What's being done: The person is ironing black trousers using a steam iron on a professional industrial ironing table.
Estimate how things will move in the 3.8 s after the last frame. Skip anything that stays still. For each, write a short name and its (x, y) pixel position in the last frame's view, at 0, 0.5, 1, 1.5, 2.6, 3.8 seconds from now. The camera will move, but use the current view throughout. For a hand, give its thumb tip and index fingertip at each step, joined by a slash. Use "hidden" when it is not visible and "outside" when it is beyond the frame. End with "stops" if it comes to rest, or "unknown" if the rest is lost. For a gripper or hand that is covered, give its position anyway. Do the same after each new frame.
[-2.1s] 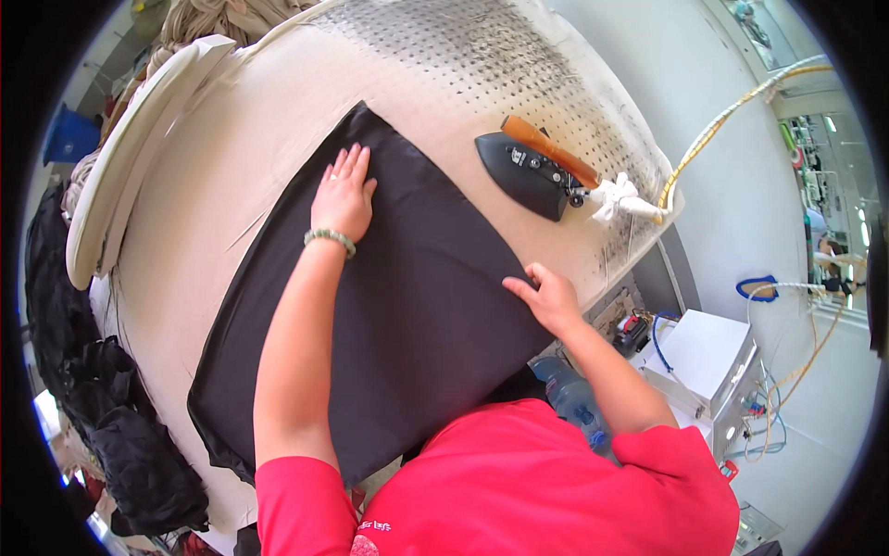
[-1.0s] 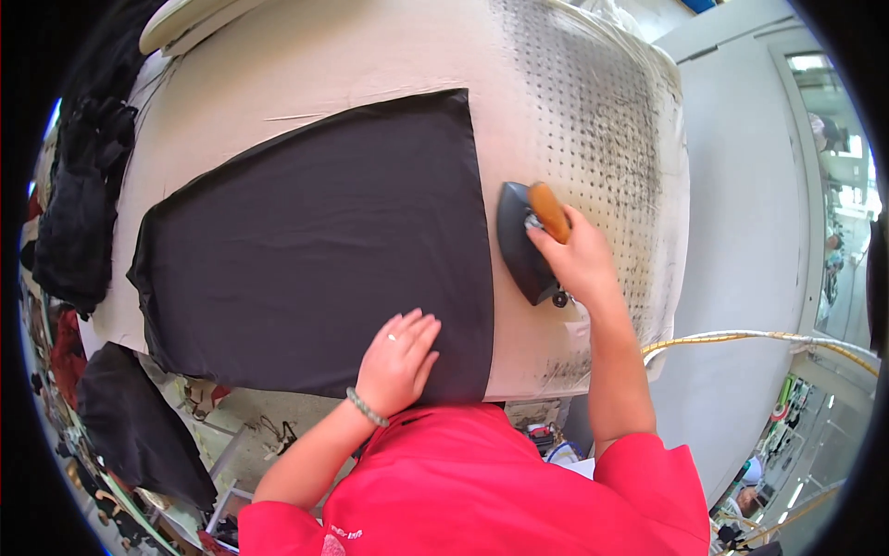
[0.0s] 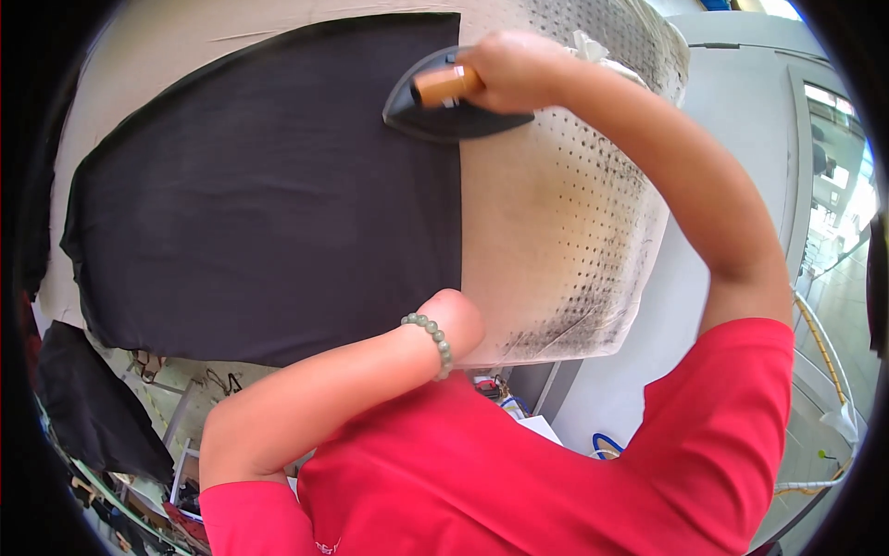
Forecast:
black trousers: (278, 202) (276, 196) (258, 207) (260, 209) (210, 229) (290, 201)
steam iron with wooden handle: (447, 100) (466, 135) (497, 137) (450, 112) (394, 168) (535, 199)
left hand: (431, 349)/(440, 341) (441, 338)/(440, 339) (294, 258)/(288, 231) (83, 249)/(90, 245) unknown
right hand: (470, 90)/(477, 81) (488, 128)/(494, 107) (494, 112)/(518, 130) (460, 57)/(485, 107) (394, 94)/(409, 157) (565, 164)/(597, 177)

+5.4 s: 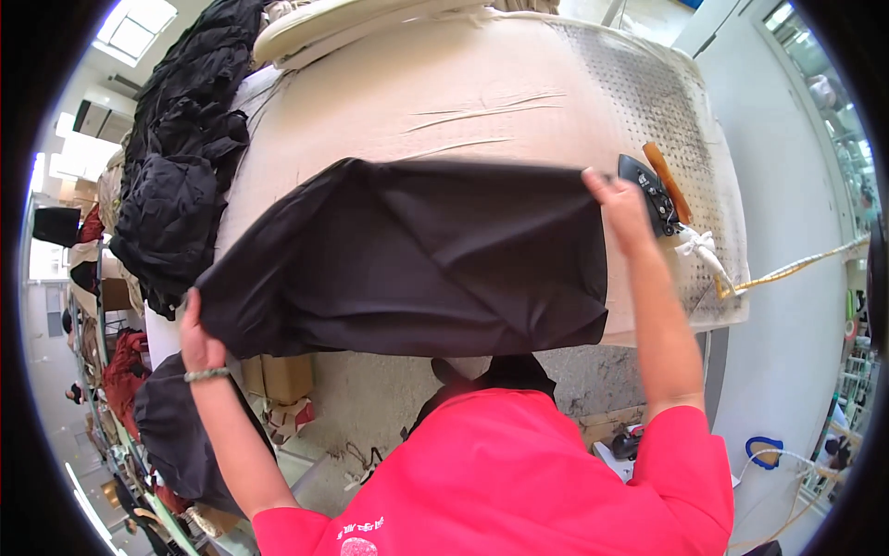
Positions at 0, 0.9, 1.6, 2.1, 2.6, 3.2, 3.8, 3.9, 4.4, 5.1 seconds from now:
black trousers: (410, 257) (452, 261) (449, 305) (449, 310) (432, 299) (443, 309) (465, 288) (464, 286) (468, 303) (456, 313)
left hand: (194, 291)/(214, 279) (189, 279)/(194, 273) (366, 225)/(365, 211) (412, 205)/(406, 205) (561, 227)/(559, 193) (262, 238)/(238, 230) (259, 227)/(251, 208) (304, 235)/(306, 219) (367, 179)/(359, 179) (401, 162)/(397, 153)
right hand: (587, 176)/(592, 196) (679, 155)/(667, 163) (589, 179)/(590, 184) (594, 180)/(589, 178) (584, 186)/(589, 162) (556, 214)/(579, 186) (290, 252)/(294, 216) (304, 256)/(302, 227) (561, 166)/(570, 153) (534, 160)/(545, 143)

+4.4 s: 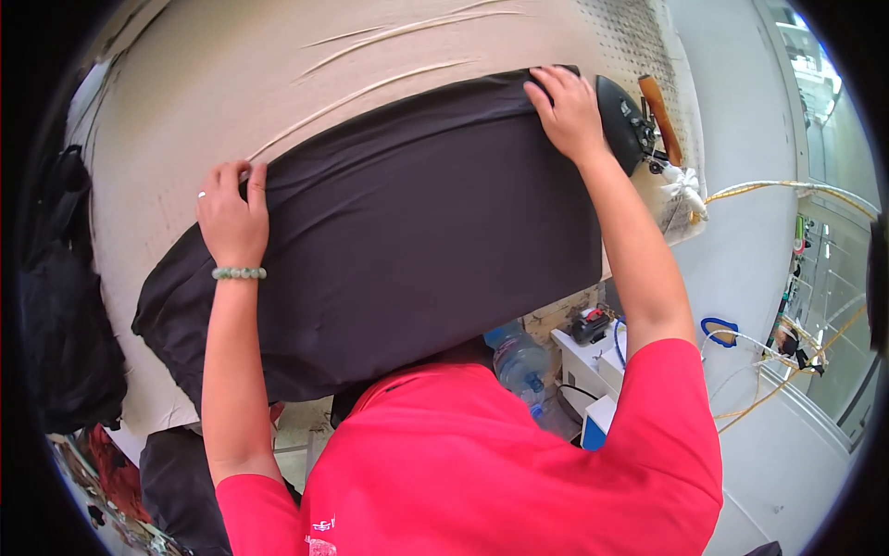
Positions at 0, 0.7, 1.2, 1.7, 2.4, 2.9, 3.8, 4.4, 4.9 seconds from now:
black trousers: (396, 236) (388, 253) (390, 263) (390, 263) (390, 263) (390, 263) (329, 268) (316, 272) (267, 298)
steam iron with wooden handle: (633, 125) (633, 125) (633, 125) (633, 117) (576, 116) (427, 151) (429, 189) (389, 155) (287, 208)
left hand: (256, 167)/(244, 167) (304, 128)/(295, 115) (534, 171)/(552, 124) (539, 108)/(566, 84) (427, 178)/(449, 124) (245, 172)/(238, 131) (149, 343)/(153, 337) (125, 326)/(134, 315) (116, 339)/(128, 322)
right hand: (528, 91)/(536, 72) (501, 90)/(514, 66) (605, 88)/(623, 57) (634, 119)/(637, 111) (606, 126)/(591, 105) (467, 143)/(464, 130) (457, 191)/(451, 152) (408, 151)/(409, 115) (305, 217)/(299, 193)

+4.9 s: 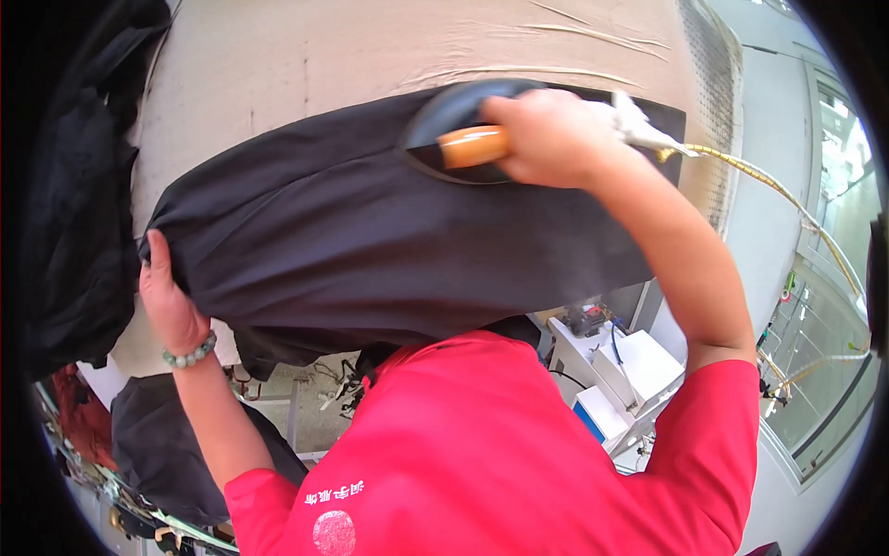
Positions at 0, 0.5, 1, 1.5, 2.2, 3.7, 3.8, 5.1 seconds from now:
black trousers: (396, 222) (374, 234) (386, 233) (389, 259) (449, 206) hidden hidden (564, 149)
steam iron with wooden handle: (469, 136) (417, 143) (464, 155) (366, 163) (624, 130) (712, 172) stops
left hand: (150, 237)/(173, 217) (143, 241)/(177, 223) (174, 244)/(185, 230) (168, 266)/(181, 242) (117, 312)/(126, 277) unknown
right hand: (508, 153)/(505, 129) (457, 142)/(459, 125) (467, 177)/(499, 126) (362, 193)/(398, 137) (635, 119)/(643, 129) (865, 318)/(868, 304) (858, 317)/(861, 304) (654, 157)/(664, 153)

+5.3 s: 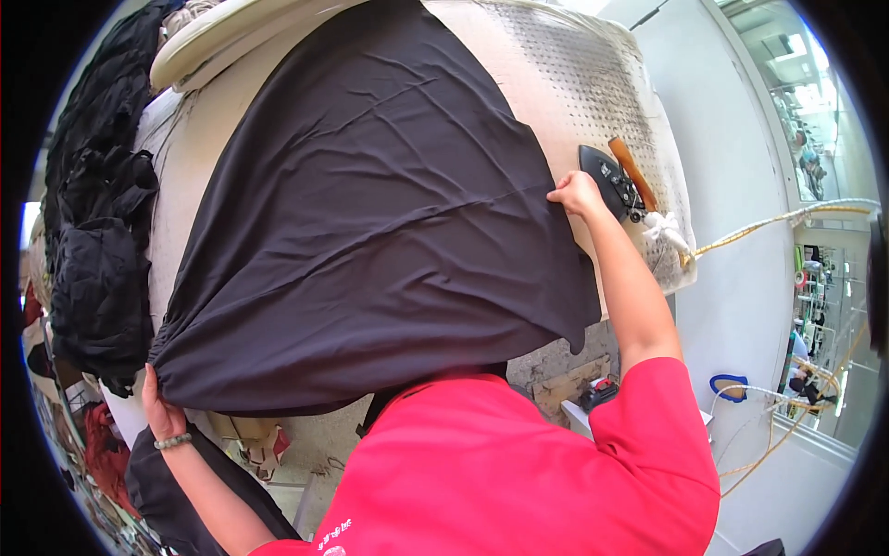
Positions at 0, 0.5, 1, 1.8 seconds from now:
black trousers: (375, 229) (344, 261) (386, 310) (381, 182)
left hand: (146, 367)/(160, 352) (126, 382)/(134, 368) (107, 287)/(117, 282) (168, 344)/(173, 337)
right hand: (548, 199)/(560, 195) (675, 175)/(661, 173) (725, 174)/(721, 182) (628, 210)/(626, 222)

